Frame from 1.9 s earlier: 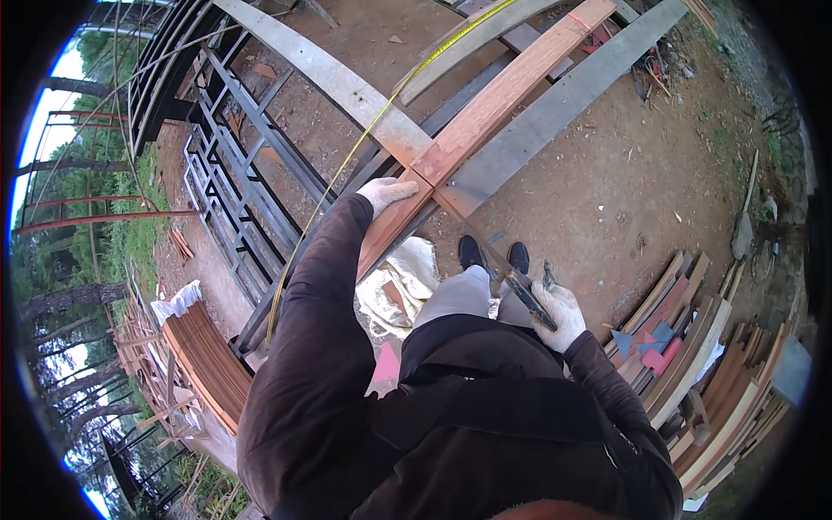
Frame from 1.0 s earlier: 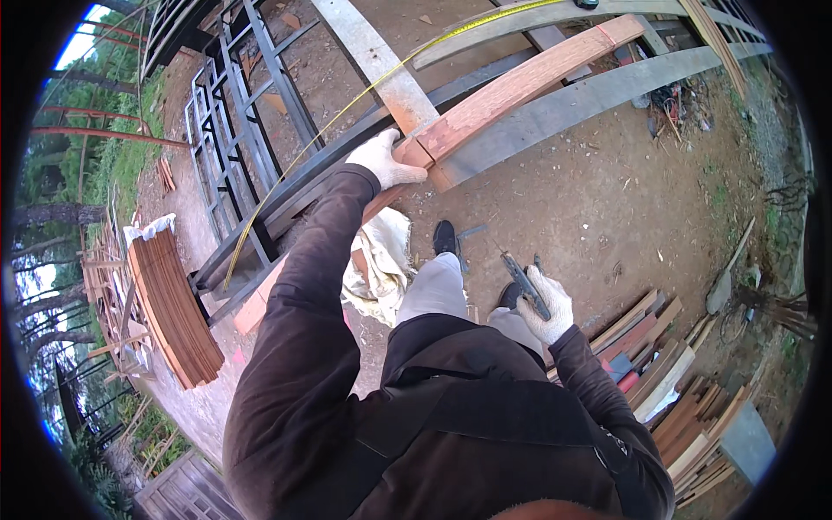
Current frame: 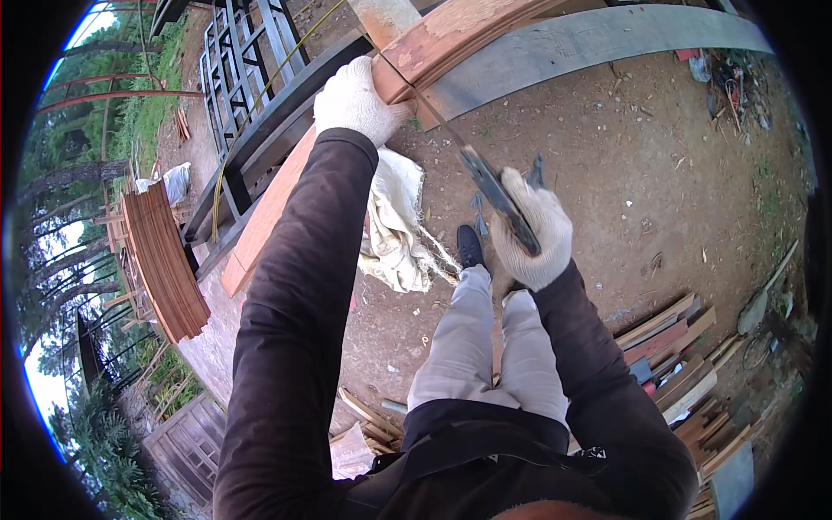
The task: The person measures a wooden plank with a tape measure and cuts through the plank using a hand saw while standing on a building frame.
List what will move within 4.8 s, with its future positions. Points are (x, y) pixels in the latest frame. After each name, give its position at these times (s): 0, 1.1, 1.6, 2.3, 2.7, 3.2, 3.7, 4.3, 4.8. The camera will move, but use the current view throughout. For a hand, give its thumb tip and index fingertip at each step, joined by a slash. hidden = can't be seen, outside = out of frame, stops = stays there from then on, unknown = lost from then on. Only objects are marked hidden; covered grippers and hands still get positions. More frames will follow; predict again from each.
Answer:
hand saw with dark handle: (471, 161) (529, 228) hidden (638, 18) outside stops
left hand: (406, 102)/(370, 64) (409, 109)/(378, 76) (417, 113)/(378, 55) (413, 110)/(361, 75) (422, 133)/(365, 90) (363, 113)/(326, 93) (349, 19)/(371, 33) (201, 197)/(200, 197) (228, 230)/(233, 221)
right hand: (503, 212)/(508, 170) (578, 292)/(594, 245) unknown

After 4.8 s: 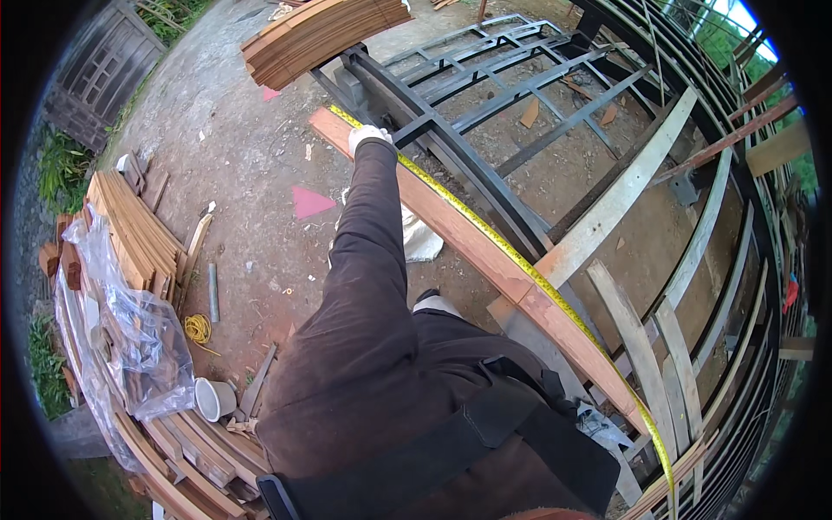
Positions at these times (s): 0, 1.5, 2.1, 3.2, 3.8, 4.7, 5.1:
yellow tape measure: (611, 364) (590, 505) (568, 488) (561, 504) (556, 508) outside outside
left hand: (380, 121)/(387, 123) (344, 136)/(344, 146) (344, 142)/(340, 150) (367, 170)/(389, 160) (402, 162)/(410, 160) (589, 388)/(590, 381) (593, 376)/(594, 368)
right hand: (674, 509)/(670, 514) (584, 507)/(583, 513) (561, 486)/(561, 491) (553, 498)/(552, 503) (548, 501)/(542, 502) outside outside

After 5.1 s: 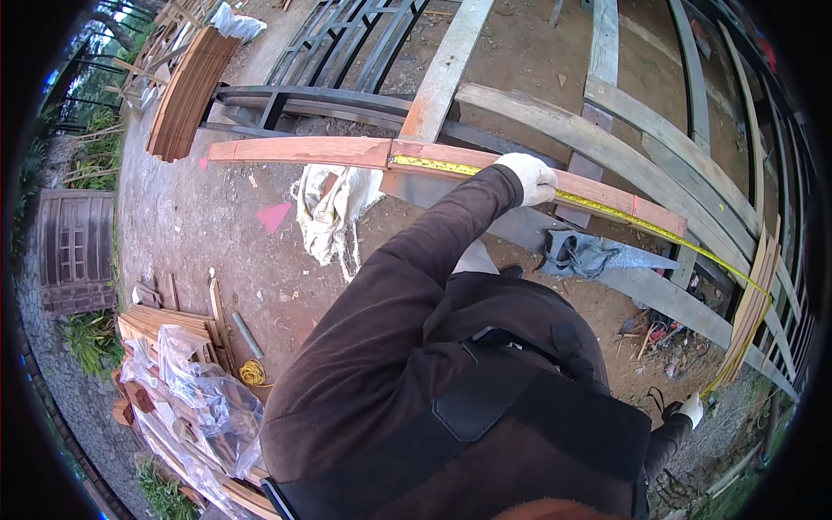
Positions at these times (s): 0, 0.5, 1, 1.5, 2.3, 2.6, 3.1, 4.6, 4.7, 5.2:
yellow tape measure: (694, 404) (696, 383) (686, 388) (686, 388) (647, 376) (636, 406) (500, 149) (741, 280) (739, 275) (735, 269)
left hand: (550, 195)/(550, 188) (546, 182)/(548, 180) (544, 181)/(546, 173) (546, 178)/(545, 171) (552, 123)/(563, 114) outside unknown
right hand: (696, 391)/(691, 397) (688, 373)/(686, 378) (677, 374)/(672, 381) (680, 373)/(674, 379) (638, 338)/(649, 334) (599, 360)/(602, 344) (559, 346)/(567, 336) (737, 277)/(742, 284) (733, 272)/(738, 278) (722, 263)/(728, 270)

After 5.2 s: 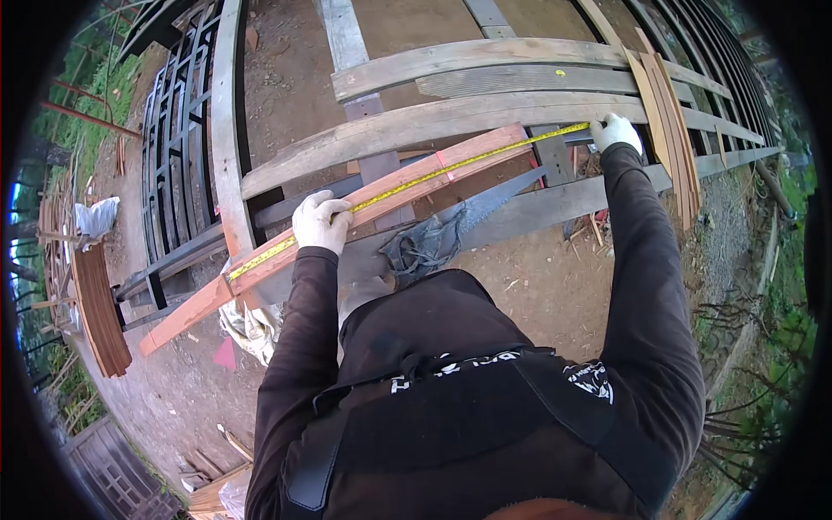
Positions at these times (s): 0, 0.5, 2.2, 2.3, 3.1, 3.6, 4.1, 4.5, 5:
hand saw with dark handle: (449, 225) (449, 225) (449, 225) (449, 225) (454, 226) (427, 289) (243, 353) (257, 341) (265, 335)
yellow tape measure: (602, 126) (581, 119) (578, 166) (577, 166) (555, 206) (555, 206) hidden hidden hidden
left hand: (347, 215)/(345, 207) (339, 218)/(337, 209) (329, 300)/(316, 283) (320, 307)/(305, 290) (243, 295)/(233, 266) (241, 291)/(231, 260) stops
right hand: (594, 122)/(608, 122) (573, 113)/(587, 116) (567, 173)/(589, 158) (567, 173)/(589, 158) (418, 262)/(434, 225) (406, 325)/(434, 320) (263, 395)/(271, 384) (270, 374)/(276, 366) (277, 370)/(282, 362)

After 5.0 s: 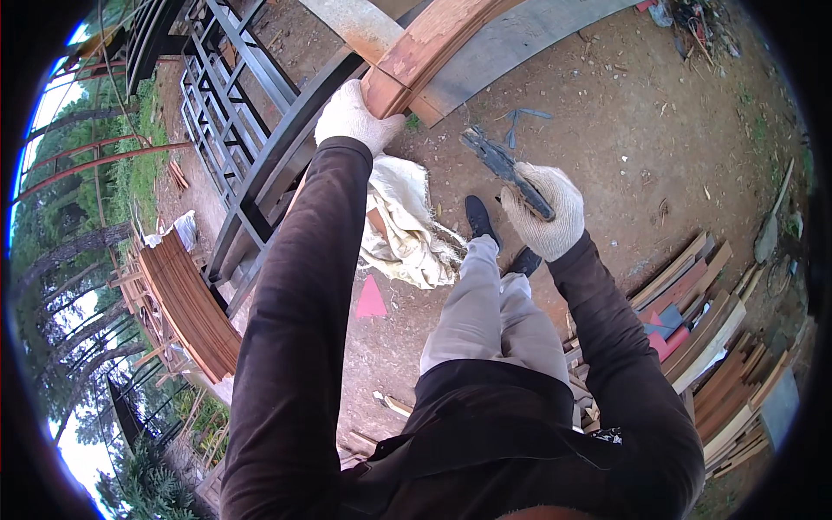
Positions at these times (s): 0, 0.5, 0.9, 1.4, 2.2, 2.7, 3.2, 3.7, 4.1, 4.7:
hand saw with dark handle: (476, 140) (470, 133) (473, 131) (514, 187) (523, 196) (496, 150) (469, 121) (515, 180) (518, 181) (459, 110)
right hand: (508, 203)/(520, 177) (508, 198)/(512, 181) (508, 202)/(512, 182) (534, 234)/(534, 219) (536, 242)/(542, 221) (515, 205)/(516, 186) (499, 187)/(503, 172) (529, 230)/(529, 208) (534, 224)/(534, 209) (493, 180)/(498, 165)

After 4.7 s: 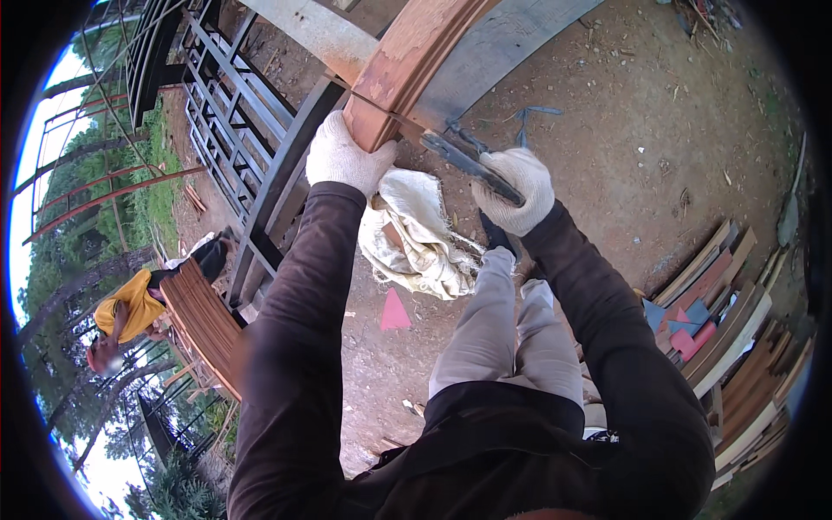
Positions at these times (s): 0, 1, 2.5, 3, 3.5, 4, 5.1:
hand saw with dark handle: (435, 143) (517, 203) (502, 193) (449, 154) (526, 218) (488, 172) (454, 142)
right hand: (493, 201)/(496, 186) (541, 234)/(538, 217) (529, 229)/(528, 212) (510, 214)/(514, 194) (549, 239)/(547, 225) (524, 211)/(527, 195) (506, 200)/(506, 184)

